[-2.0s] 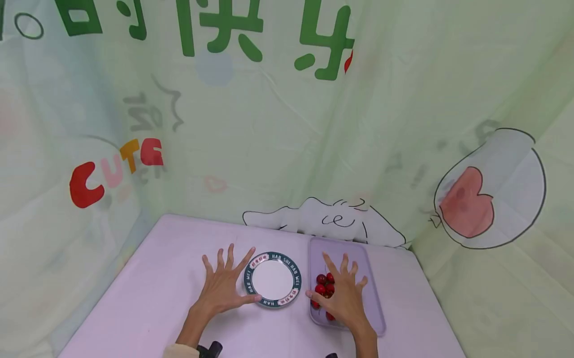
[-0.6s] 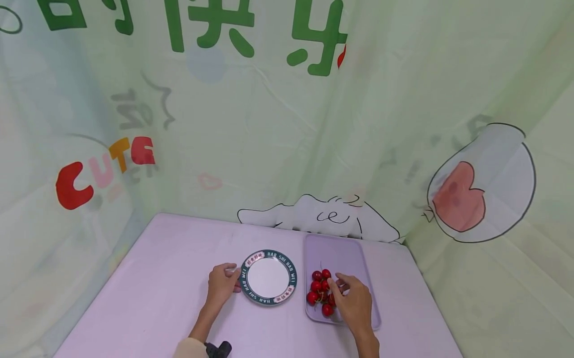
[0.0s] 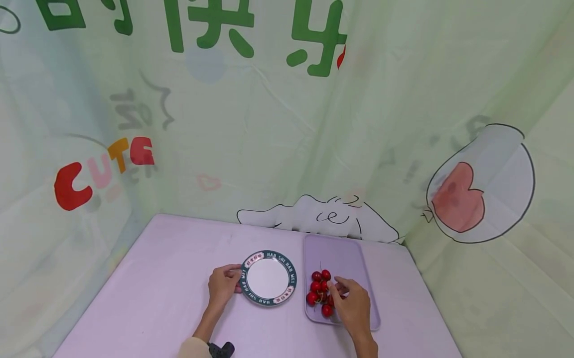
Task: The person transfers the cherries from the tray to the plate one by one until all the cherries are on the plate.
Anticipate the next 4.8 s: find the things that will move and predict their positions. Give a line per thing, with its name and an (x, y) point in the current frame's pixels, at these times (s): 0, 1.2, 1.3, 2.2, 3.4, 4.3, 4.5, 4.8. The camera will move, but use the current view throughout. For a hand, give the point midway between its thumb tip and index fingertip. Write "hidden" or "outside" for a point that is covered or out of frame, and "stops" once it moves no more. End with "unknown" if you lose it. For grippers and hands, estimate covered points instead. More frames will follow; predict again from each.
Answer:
right hand: (345, 279) (336, 288) (335, 288) (333, 293) (334, 289) stops

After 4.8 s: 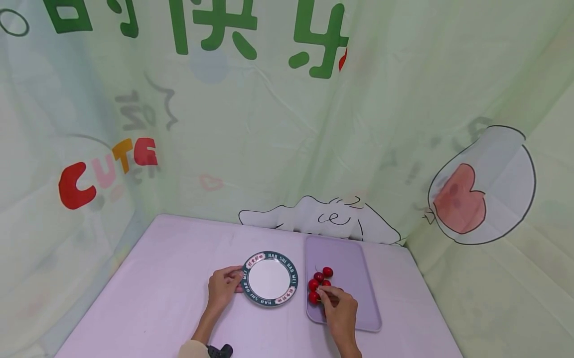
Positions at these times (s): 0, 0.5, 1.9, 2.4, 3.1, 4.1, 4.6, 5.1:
pair of red cherries: (313, 291) (312, 289) (303, 288) (301, 287) (295, 285) (280, 286) (272, 288) (265, 288)
right hand: (332, 289) (333, 288) (327, 287) (324, 286) (317, 284) (302, 285) (295, 286) (286, 287)

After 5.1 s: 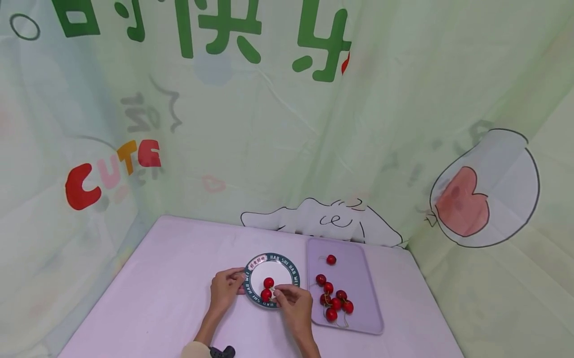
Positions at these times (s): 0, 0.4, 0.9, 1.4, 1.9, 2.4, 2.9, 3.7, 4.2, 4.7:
right hand: (288, 288) (286, 288) (284, 289) (284, 291) (285, 294) (285, 293) (292, 289) (322, 280) (332, 284) (334, 288)

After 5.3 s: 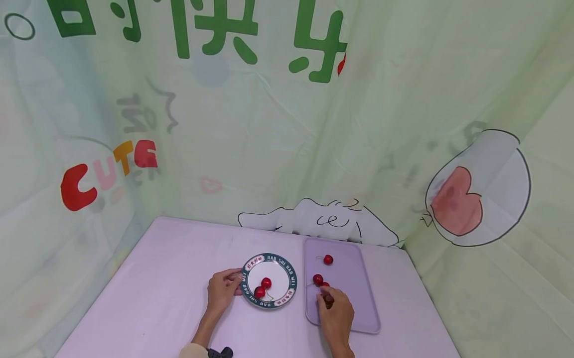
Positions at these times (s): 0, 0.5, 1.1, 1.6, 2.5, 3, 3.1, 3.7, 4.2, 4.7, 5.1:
right hand: (333, 292) (336, 291) (345, 291) (352, 291) (356, 291) (359, 291) (361, 290) (362, 290) (362, 289) (354, 286) (351, 286)

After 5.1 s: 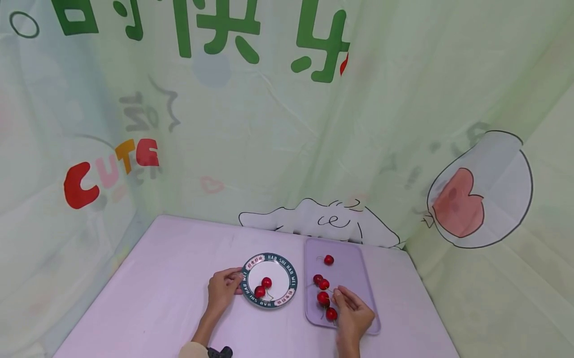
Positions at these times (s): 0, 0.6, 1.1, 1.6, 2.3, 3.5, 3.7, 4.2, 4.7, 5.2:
pair of red cherries: (323, 291) (313, 289) (306, 288) (301, 288) (293, 289) (281, 294) (279, 293) (274, 294) stops
right hand: (352, 286) (340, 284) (335, 284) (330, 283) (321, 285) (308, 289) (306, 290) (301, 291) (297, 293) (293, 294)

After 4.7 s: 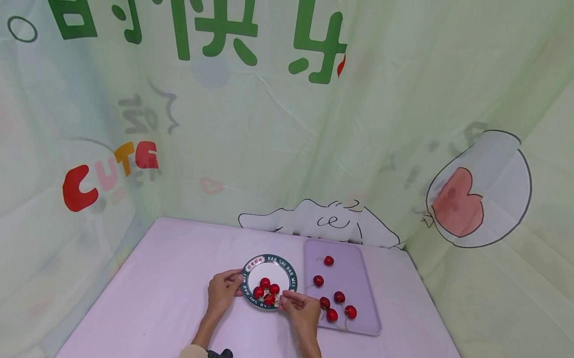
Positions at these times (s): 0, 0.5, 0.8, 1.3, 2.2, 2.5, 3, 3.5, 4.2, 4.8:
right hand: (297, 294) (293, 295) (291, 297) (289, 300) (296, 297) (304, 295) (317, 295) (332, 297) (349, 302) (355, 310)

